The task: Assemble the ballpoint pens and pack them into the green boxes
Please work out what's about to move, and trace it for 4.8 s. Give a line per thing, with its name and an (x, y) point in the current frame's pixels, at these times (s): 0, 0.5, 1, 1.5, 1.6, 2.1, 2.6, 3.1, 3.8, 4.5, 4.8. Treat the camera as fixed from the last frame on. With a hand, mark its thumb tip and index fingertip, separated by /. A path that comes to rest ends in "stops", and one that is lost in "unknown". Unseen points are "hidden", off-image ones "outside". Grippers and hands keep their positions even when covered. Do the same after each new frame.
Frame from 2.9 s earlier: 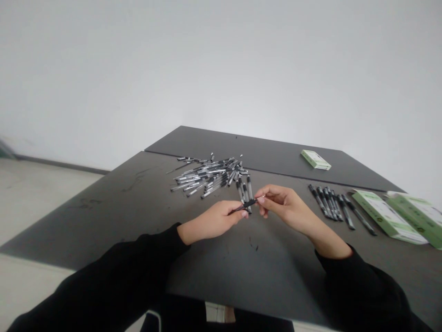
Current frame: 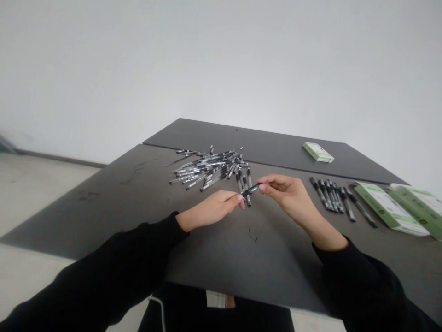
black and clear ballpoint pen: (247, 192) (250, 194) (251, 187) (247, 194) (248, 194) (244, 197) (239, 199) (248, 200) (251, 196) (245, 204) (242, 205)
left hand: (243, 195)/(243, 209) (245, 199)/(238, 213) (248, 194)/(242, 209) (242, 189)/(243, 209) (240, 184)/(248, 204) (244, 185)/(253, 206) (239, 179)/(249, 200) (246, 200)/(242, 211) (236, 189)/(234, 199) (246, 205)/(243, 211) (243, 207)/(240, 213)
right hand: (258, 186)/(257, 184) (259, 190)/(258, 187) (265, 185)/(259, 177) (247, 197)/(245, 200) (247, 198)/(245, 203) (238, 206)/(233, 207) (243, 204)/(239, 202) (253, 204)/(244, 202) (264, 202)/(252, 197) (259, 210)/(247, 213) (256, 211)/(247, 217)

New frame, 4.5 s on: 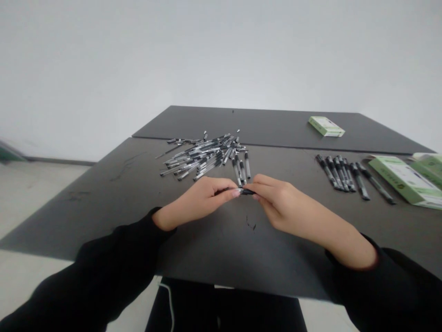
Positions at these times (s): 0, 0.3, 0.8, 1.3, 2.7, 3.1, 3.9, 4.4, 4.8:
black and clear ballpoint pen: (240, 191) (238, 193) (318, 147) (351, 168) hidden hidden hidden hidden hidden
bunch of black and clear ballpoint pens: (343, 175) (343, 175) (343, 175) (343, 175) (343, 175) (334, 162) (305, 163) (299, 161) (319, 162)
left hand: (240, 192)/(239, 199) (238, 194)/(236, 201) (236, 184)/(238, 187) (241, 205)/(235, 216) (241, 210)/(236, 217) (262, 211)/(254, 217) (262, 217)/(256, 225) (263, 220)/(256, 226) (258, 181)/(260, 177)
right hand: (256, 196)/(243, 201) (253, 198)/(244, 204) (318, 157)/(312, 157) (352, 173)/(352, 170) (323, 158)/(347, 155) (306, 166)/(316, 158) (301, 166)/(300, 157) (291, 174)/(297, 179) (266, 183)/(271, 193)

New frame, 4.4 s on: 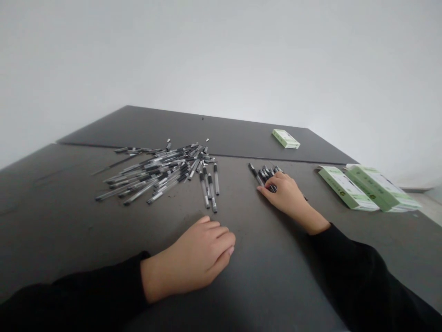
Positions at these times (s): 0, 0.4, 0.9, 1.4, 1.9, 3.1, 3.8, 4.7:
bunch of black and clear ballpoint pens: (267, 177) (288, 190) (288, 190) (288, 190) (207, 229) (206, 233) (191, 232) (195, 236)
left hand: (233, 249)/(226, 256) (225, 204)/(228, 197) (218, 204)/(219, 198) (224, 203)/(213, 208) (218, 201)/(216, 211) (223, 206)/(215, 220) (216, 193)/(214, 202) (211, 197)/(207, 212)
right hand: (260, 187)/(266, 191) (235, 205)/(240, 216) (270, 186)/(276, 194) (249, 188)/(256, 203) (218, 212)/(227, 220) (243, 189)/(250, 202) (235, 199)/(242, 211) (280, 181)/(279, 183)

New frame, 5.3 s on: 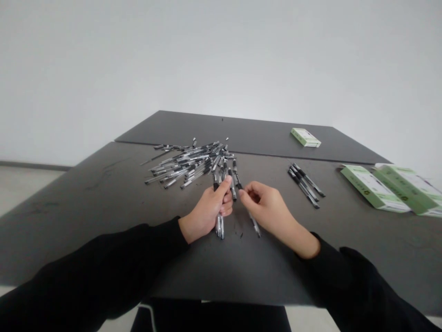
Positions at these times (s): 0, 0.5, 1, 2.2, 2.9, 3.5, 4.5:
bunch of black and clear ballpoint pens: (220, 203) (221, 207) (219, 207) (223, 209) (221, 206) (220, 205) (213, 193)
left hand: (236, 175)/(229, 194) (235, 188)/(228, 198) (237, 191)/(226, 201) (244, 190)/(235, 208) (246, 189)/(229, 201) (238, 192)/(229, 201) (232, 175)/(225, 185)
right hand: (242, 191)/(247, 200) (258, 180)/(259, 189) (297, 177)/(301, 182) (228, 199)/(233, 210) (295, 185)/(298, 191) (233, 200)/(245, 216) (222, 192)/(223, 196)

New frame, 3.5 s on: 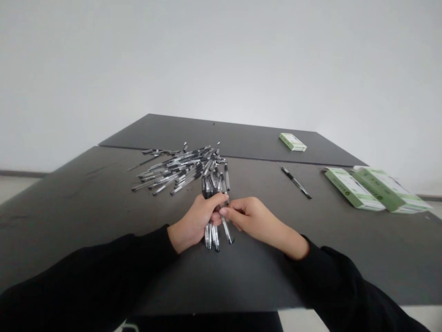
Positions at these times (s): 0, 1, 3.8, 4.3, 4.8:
bunch of black and clear ballpoint pens: (211, 210) (204, 199) hidden hidden hidden
green and white pen box: (352, 189) (352, 189) (302, 207) hidden outside
left hand: (230, 197)/(221, 206) (223, 180)/(217, 190) (303, 222)/(298, 197) unknown
right hand: (225, 205)/(236, 221) (213, 197)/(215, 201) unknown

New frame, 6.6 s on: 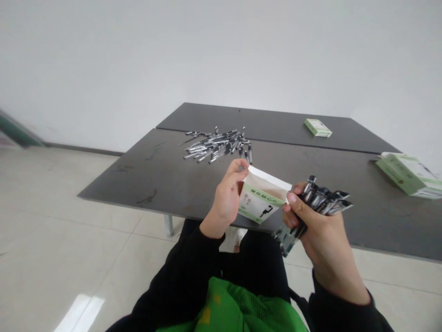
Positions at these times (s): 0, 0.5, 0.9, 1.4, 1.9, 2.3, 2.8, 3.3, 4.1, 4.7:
bunch of black and clear ballpoint pens: (311, 214) (309, 212) (310, 211) (309, 212) (327, 211) (351, 129) (319, 123) (282, 152) (258, 187) (281, 170)
green and white pen box: (262, 197) (266, 198) (265, 192) (263, 196) (264, 202) (266, 202) (266, 201) (265, 202) (261, 201) (283, 193)
left hand: (246, 173)/(249, 168) (242, 181)/(256, 176) (269, 196)/(263, 166) (273, 208)/(263, 172) (272, 208)/(260, 191) (272, 213)/(261, 188) (272, 210)/(263, 185) (273, 209)/(259, 183) (272, 206)/(259, 179) (286, 182)/(276, 167)
right hand: (284, 194)/(293, 194) (289, 193)/(297, 192) (287, 191)/(295, 192) (287, 195)/(296, 196) (305, 190)/(316, 191) (323, 107)/(354, 94) (281, 124)/(292, 110) (252, 147)/(264, 131) (256, 179)/(242, 173) (276, 218)/(298, 182)

